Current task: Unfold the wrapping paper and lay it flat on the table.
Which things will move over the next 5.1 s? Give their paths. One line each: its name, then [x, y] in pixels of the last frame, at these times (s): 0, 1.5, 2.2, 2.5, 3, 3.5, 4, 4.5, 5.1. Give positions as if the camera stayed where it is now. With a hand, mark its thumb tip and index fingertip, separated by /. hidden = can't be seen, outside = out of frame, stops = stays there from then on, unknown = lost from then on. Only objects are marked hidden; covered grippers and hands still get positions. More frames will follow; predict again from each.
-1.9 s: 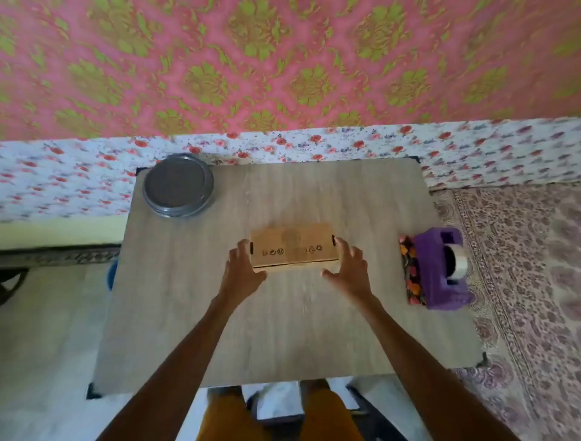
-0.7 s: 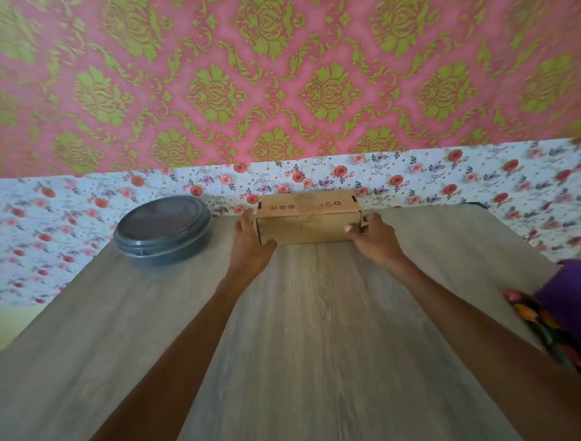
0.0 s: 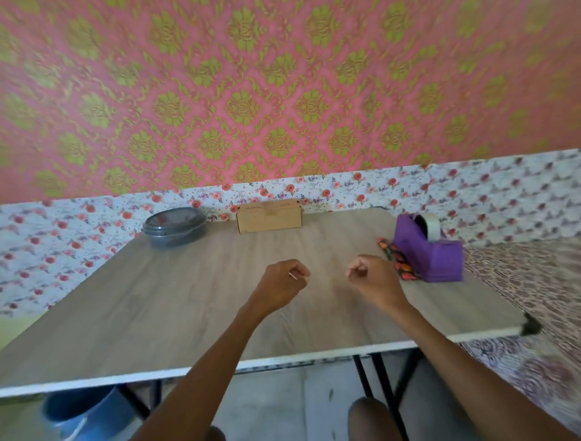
purple tape dispenser: [427, 249] [426, 234] [417, 245] [423, 250] [429, 253] stops
tulip-print wrapping paper: [398, 259] [391, 254] [357, 255] [363, 266] [313, 233] [286, 219] [287, 224] [288, 235] [288, 254]
left hand: [304, 278]/[308, 276] [382, 242]/[370, 253] [343, 257]/[346, 252] [350, 268]/[350, 260] [302, 238]/[304, 227] [274, 218]/[275, 206] [274, 224]/[274, 214] [271, 237]/[273, 230] [301, 277]/[295, 260]
right hand: [352, 277]/[348, 278] [437, 243]/[472, 228] [423, 256]/[454, 244] [427, 263]/[464, 244] [332, 234]/[331, 233] [292, 215]/[306, 211] [295, 213]/[306, 210] [295, 240]/[301, 235] [295, 259]/[293, 257]

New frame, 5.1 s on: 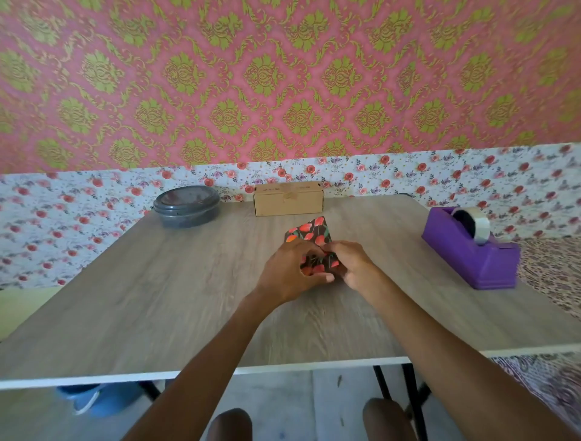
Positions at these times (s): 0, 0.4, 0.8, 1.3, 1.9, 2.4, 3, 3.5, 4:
tulip-print wrapping paper: [313, 244] [310, 235] [302, 218] [295, 219] [294, 215] [284, 233] [294, 228] [292, 234] [295, 231]
left hand: [332, 273]/[324, 253] [318, 259]/[319, 254] [305, 226]/[309, 227] [291, 225]/[297, 227] [290, 229]/[297, 228] [267, 223]/[275, 226] [290, 225]/[294, 222] [289, 218]/[293, 223] [289, 222]/[288, 230]
right hand: [321, 250]/[319, 248] [322, 249]/[319, 245] [318, 226]/[308, 223] [308, 232]/[299, 226] [293, 229]/[294, 226] [303, 233]/[305, 228] [309, 230]/[301, 232] [304, 218]/[295, 228] [305, 224]/[304, 227]

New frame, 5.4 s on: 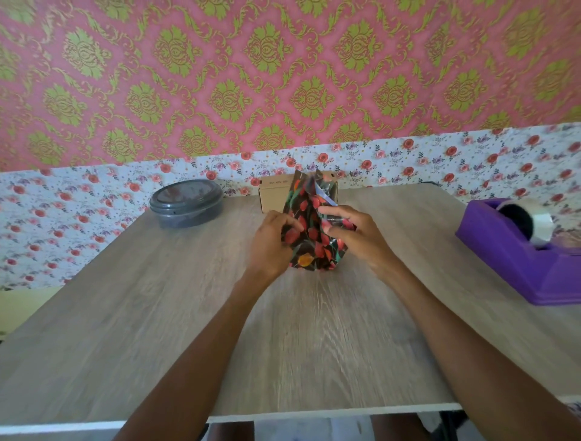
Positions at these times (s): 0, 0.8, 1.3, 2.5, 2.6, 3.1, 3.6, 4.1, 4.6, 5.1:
tulip-print wrapping paper: [313, 227] [312, 240] [309, 245] [305, 250] [307, 248] [318, 246] [301, 212] [303, 232] [306, 245] [307, 260]
left hand: [290, 241]/[301, 233] [295, 233]/[305, 220] [270, 230]/[273, 225] [271, 226]/[270, 229] [284, 227]/[284, 227] [304, 216]/[285, 200] [237, 205]/[226, 213] [285, 211]/[275, 211] [296, 206]/[288, 219] [246, 239]/[243, 233]
right hand: [325, 230]/[317, 211] [323, 222]/[342, 229] [357, 233]/[357, 239] [324, 233]/[319, 234] [322, 220]/[317, 228] [318, 219]/[334, 239] [360, 201]/[368, 218] [342, 219]/[348, 183] [333, 201]/[335, 208] [370, 238]/[372, 226]

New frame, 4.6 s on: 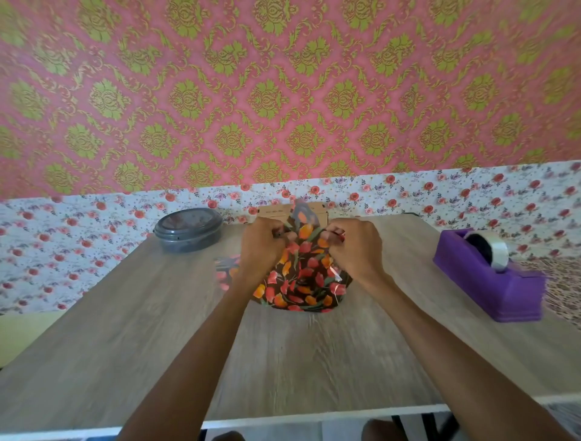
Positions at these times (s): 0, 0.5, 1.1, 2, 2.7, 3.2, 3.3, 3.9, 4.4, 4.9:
tulip-print wrapping paper: [300, 268] [300, 282] [309, 281] [317, 281] [321, 280] [314, 262] [316, 262] [305, 266] [301, 273] [318, 284]
left hand: [291, 233]/[284, 245] [245, 263]/[243, 257] [274, 266]/[271, 255] [296, 274]/[263, 262] [276, 259]/[280, 267] [266, 234]/[263, 217] [268, 231]/[260, 217] [268, 227]/[275, 219] [258, 221]/[265, 217] [280, 234]/[285, 239]
right hand: [323, 230]/[324, 236] [356, 262]/[358, 252] [321, 248]/[328, 257] [380, 250]/[385, 245] [379, 259]/[386, 262] [384, 229]/[378, 235] [392, 227]/[385, 235] [352, 211]/[366, 206] [358, 212]/[343, 214] [328, 188]/[340, 205]

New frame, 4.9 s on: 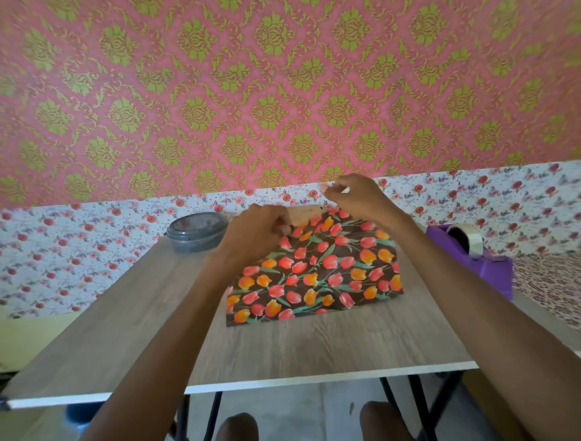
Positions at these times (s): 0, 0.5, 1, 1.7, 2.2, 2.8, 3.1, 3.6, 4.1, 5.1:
tulip-print wrapping paper: [315, 268] [317, 292] [339, 354] [319, 343] [305, 321] [299, 308] [302, 307] [303, 306] [305, 308] [309, 315]
left hand: [281, 226]/[286, 230] [288, 287]/[289, 291] [306, 289]/[310, 304] [245, 269]/[238, 267] [236, 253]/[233, 226] [249, 257]/[240, 253] [272, 256]/[270, 244] [278, 267]/[279, 254] [284, 275]/[276, 265] [310, 265]/[295, 256]
right hand: [322, 186]/[333, 201] [327, 245]/[324, 258] [328, 297]/[330, 297] [357, 263]/[373, 257] [352, 242]/[361, 229] [339, 241]/[345, 242] [337, 240]/[350, 231] [338, 257]/[344, 242] [334, 264]/[341, 256] [343, 241]/[350, 237]

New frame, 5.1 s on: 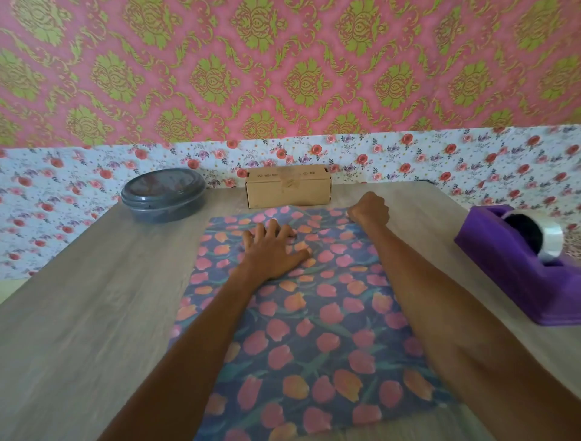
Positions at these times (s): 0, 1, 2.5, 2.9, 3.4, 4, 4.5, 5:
tulip-print wrapping paper: [304, 309] [307, 303] [307, 301] [302, 297] [304, 295] [283, 300] [288, 305] [284, 304]
left hand: [310, 251]/[290, 236] [307, 247]/[291, 232] [300, 225]/[296, 211] [341, 217]/[345, 209] [345, 215]/[344, 203] [219, 225]/[207, 218] [217, 220]/[205, 217] [206, 203]/[195, 183]
right hand: [352, 216]/[360, 211] [350, 200]/[348, 195] [361, 208]/[368, 207] [363, 205]/[367, 201] [370, 208]/[369, 204] [286, 228]/[289, 226] [269, 236]/[276, 217] [265, 234]/[276, 215]

